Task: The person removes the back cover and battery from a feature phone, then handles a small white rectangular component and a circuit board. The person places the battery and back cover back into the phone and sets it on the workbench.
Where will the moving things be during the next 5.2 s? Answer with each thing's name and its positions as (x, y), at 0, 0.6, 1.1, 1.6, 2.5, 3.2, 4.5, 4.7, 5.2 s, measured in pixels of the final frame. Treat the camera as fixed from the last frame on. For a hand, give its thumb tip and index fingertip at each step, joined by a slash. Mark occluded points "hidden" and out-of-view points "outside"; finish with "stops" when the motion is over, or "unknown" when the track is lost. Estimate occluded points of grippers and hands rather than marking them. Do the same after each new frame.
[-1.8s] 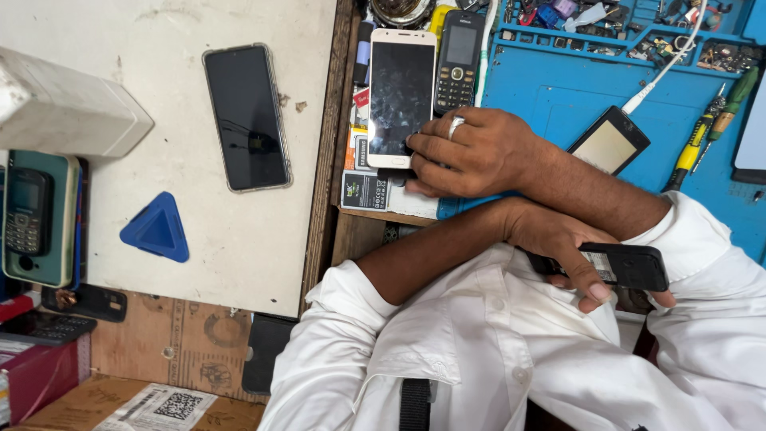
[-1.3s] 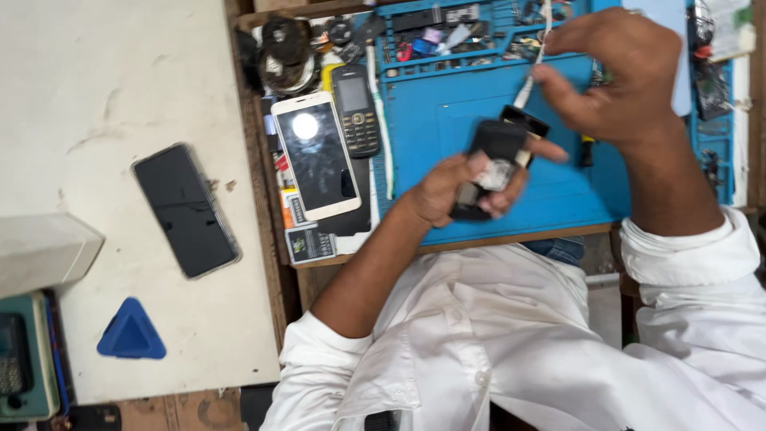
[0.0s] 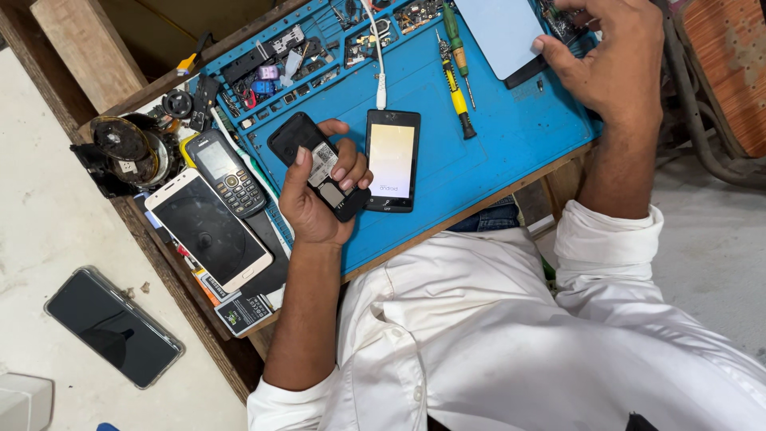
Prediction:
black feature phone with open back: (318, 166) (322, 166) (325, 165) (324, 161) (341, 156) (324, 163) (305, 162) stops
thin wire bundle with red connector: (563, 19) (578, 19) (511, 42) (446, 65) (373, 128) (327, 127) outside outside outside
left hand: (301, 148)/(345, 129) (306, 148)/(348, 127) (309, 148)/(351, 125) (357, 149)/(349, 118) (366, 146)/(373, 125) (330, 142)/(337, 120) (282, 141)/(308, 104) (286, 142)/(314, 106) (292, 143)/(317, 106)
right hand: (547, 46)/(563, 11) (559, 18)/(570, 3) outside (490, 60)/(492, 65) (402, 141)/(404, 134) (363, 164)/(370, 144) outside outside outside

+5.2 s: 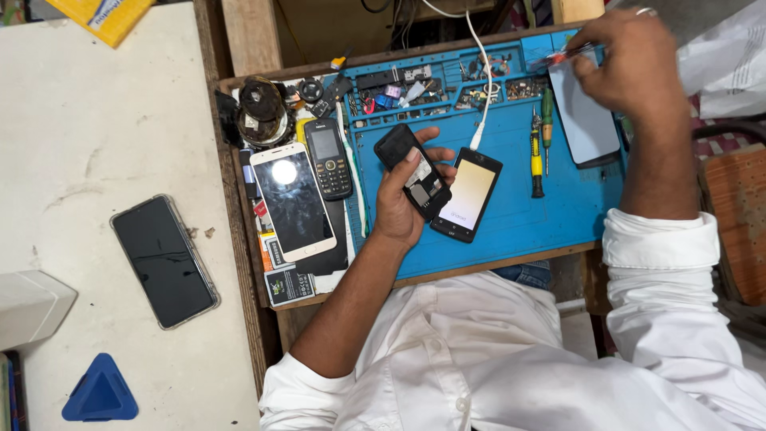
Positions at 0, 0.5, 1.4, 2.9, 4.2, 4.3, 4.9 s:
black feature phone with open back: (413, 171) (416, 171) (418, 170) (420, 166) (424, 168) (422, 170) (427, 180)
thin wire bundle with red connector: (555, 59) (467, 62) (516, 53) (476, 63) (471, 61) (471, 62) (515, 53)
right hand: (582, 60)/(581, 49) (479, 65)/(480, 51) (537, 56)/(541, 48) (510, 75)/(491, 42) (492, 69)/(486, 59) (495, 70)/(489, 60) (541, 46)/(543, 34)

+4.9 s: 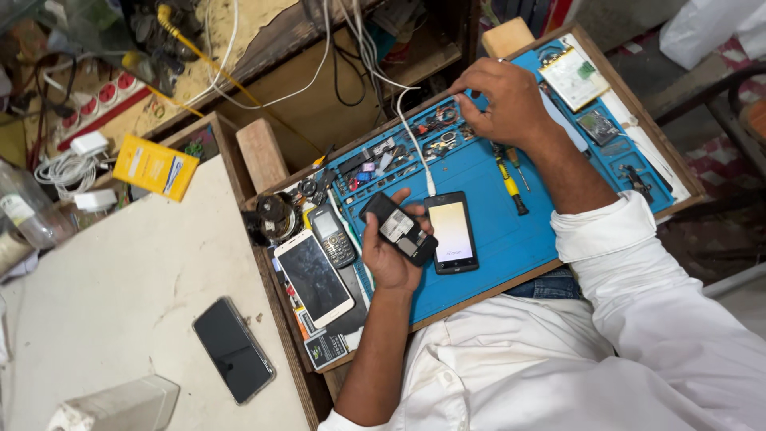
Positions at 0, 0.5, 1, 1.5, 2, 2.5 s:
light blue phone-shaped sheet: (565, 123) (565, 123) (565, 123) (532, 121) (538, 105) hidden
left hand: (369, 214)/(407, 191) (406, 219)/(401, 194) (395, 214)/(400, 196) (396, 218)/(403, 203) (388, 220)/(400, 202) (385, 208)/(398, 193)
right hand: (461, 99)/(458, 90) (467, 116)/(467, 106) (578, 149)/(584, 117) (554, 160)/(580, 126) (563, 139)/(578, 103) (555, 160)/(554, 145)

